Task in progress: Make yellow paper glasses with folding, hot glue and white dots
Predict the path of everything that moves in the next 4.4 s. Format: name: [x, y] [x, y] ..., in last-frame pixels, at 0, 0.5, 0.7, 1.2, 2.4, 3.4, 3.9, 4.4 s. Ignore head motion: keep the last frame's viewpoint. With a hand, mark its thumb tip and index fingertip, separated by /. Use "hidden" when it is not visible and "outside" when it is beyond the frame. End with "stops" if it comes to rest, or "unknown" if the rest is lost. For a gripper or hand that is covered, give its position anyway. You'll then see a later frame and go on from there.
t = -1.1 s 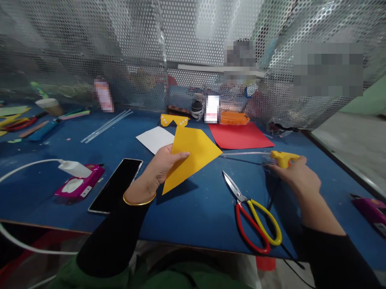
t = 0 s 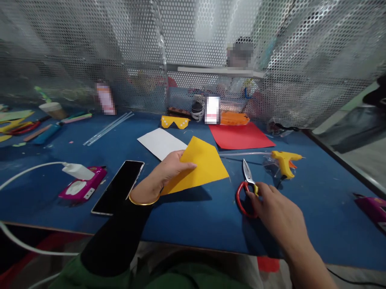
yellow paper sheet: [200, 165] [208, 196] [208, 184] [203, 191] [206, 192] [204, 187] stops
left hand: [199, 167]/[199, 159] [198, 169]/[203, 157] [195, 173]/[197, 168] [197, 210]/[199, 212] [189, 209]/[191, 207] [191, 205]/[186, 212] [189, 204]/[184, 211] [187, 203]/[183, 210]
right hand: [249, 190]/[253, 185] [236, 198]/[224, 188] [225, 199]/[218, 190] [215, 213]/[212, 213] [228, 209]/[225, 212] [224, 206]/[227, 209] [223, 205]/[227, 208] [222, 203]/[228, 204]

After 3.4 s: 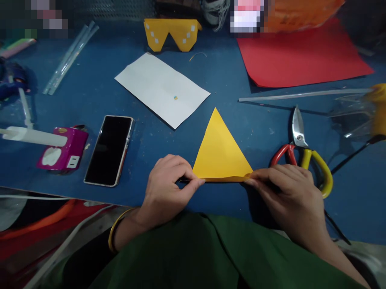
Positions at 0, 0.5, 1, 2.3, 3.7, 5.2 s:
yellow paper sheet: [220, 153] [221, 152] [220, 153] [222, 154] [221, 157] [262, 104]
left hand: [201, 176]/[194, 185] [199, 173]/[192, 182] [196, 171]/[191, 182] [237, 222]/[230, 179] [205, 211]/[195, 181] [204, 94]/[171, 69]
right hand: [248, 178]/[250, 179] [245, 176]/[250, 178] [245, 173]/[252, 173] [270, 173]/[277, 166] [244, 209]/[253, 182] [298, 141]/[277, 135]

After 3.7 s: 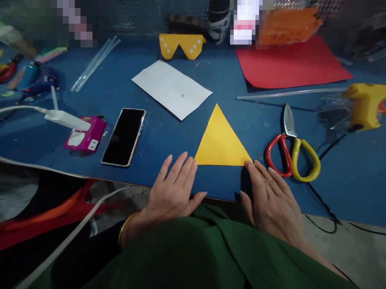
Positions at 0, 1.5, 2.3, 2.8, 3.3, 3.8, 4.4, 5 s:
yellow paper sheet: [221, 143] [251, 91] [237, 97] [241, 95] [243, 100] [239, 90] [238, 104] [225, 106]
red and yellow scissors: [291, 143] [291, 143] [291, 143] [291, 143] [291, 143] [291, 143] [291, 143] [279, 142]
left hand: [206, 191]/[198, 163] [207, 81]/[182, 67] [251, 113]/[242, 110] [262, 123]/[255, 123] [253, 134]/[255, 137] [258, 121]/[251, 123] [252, 92]/[229, 99] [234, 90]/[224, 76]
right hand: [241, 190]/[248, 162] [282, 121]/[266, 118] [260, 98]/[256, 110] [266, 93]/[262, 102] [286, 84]/[286, 91] [269, 90]/[259, 106] [276, 121]/[274, 110] [281, 153]/[281, 142]

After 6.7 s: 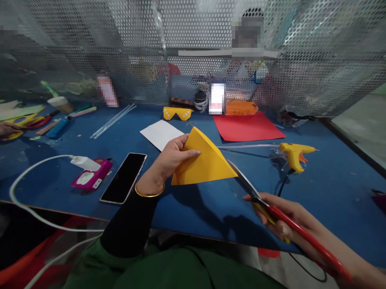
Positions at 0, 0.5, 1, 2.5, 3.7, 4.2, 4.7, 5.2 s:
yellow paper sheet: [201, 160] [201, 160] [202, 161] [202, 168] [204, 172] [205, 177] [205, 178] [203, 176]
red and yellow scissors: [265, 206] [263, 205] [262, 208] [250, 205] [244, 203] [242, 199] [241, 199] [245, 197]
left hand: [203, 153]/[202, 141] [203, 154]/[202, 142] [204, 154]/[203, 143] [206, 161]/[207, 148] [208, 162]/[210, 152] [210, 164]/[214, 155] [211, 166]/[214, 156] [209, 162]/[212, 153]
right hand: [272, 221]/[243, 201] [266, 216]/[242, 200] [263, 220]/[241, 205] [248, 213]/[235, 205] [243, 213]/[242, 219] [237, 206]/[243, 220] [239, 209]/[236, 214] [249, 208]/[241, 170]

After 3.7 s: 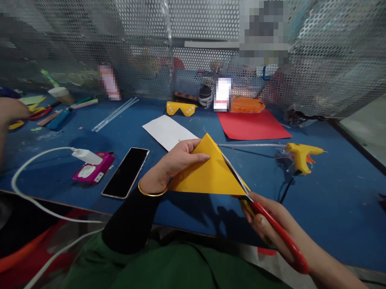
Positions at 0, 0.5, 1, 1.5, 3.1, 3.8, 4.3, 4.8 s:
yellow paper sheet: [209, 170] [210, 174] [210, 176] [208, 173] [210, 176] [211, 176] [210, 177] [210, 180]
red and yellow scissors: [253, 204] [250, 200] [249, 199] [255, 198] [256, 198] [250, 198] [247, 198] [245, 199]
left hand: [213, 160]/[216, 150] [216, 162]/[219, 152] [217, 163]/[219, 154] [215, 159]/[217, 151] [218, 163]/[219, 156] [219, 164]/[221, 154] [216, 150]/[208, 153] [215, 152]/[210, 157]
right hand: [249, 213]/[246, 219] [243, 206]/[248, 220] [244, 209]/[240, 214] [255, 209]/[246, 169] [268, 204]/[238, 176] [249, 203]/[246, 215] [245, 208]/[235, 205] [242, 211]/[233, 197]

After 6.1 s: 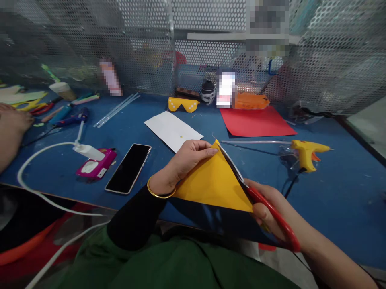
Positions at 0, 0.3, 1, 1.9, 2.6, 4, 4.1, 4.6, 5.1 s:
yellow paper sheet: [215, 181] [216, 188] [202, 152] [215, 193] [212, 160] [215, 161] [222, 154] [229, 140] [229, 139]
red and yellow scissors: [250, 191] [249, 190] [266, 172] [248, 181] stops
small yellow paper strip: hidden hidden [219, 182] [181, 136] [107, 108] stops
left hand: [224, 152]/[217, 156] [224, 155]/[217, 161] [193, 125]/[192, 129] [210, 138]/[208, 148] [200, 134]/[198, 139] [210, 135]/[208, 138] [214, 137]/[214, 141] [224, 154]/[223, 154] [227, 158]/[226, 161]
right hand: [255, 208]/[240, 203] [252, 205]/[246, 204] [253, 176]/[260, 167] [167, 121]/[178, 131] [247, 129]/[230, 143] [225, 154]/[229, 160] [229, 151]/[235, 158] [235, 146]/[237, 147] [238, 143]/[240, 147]

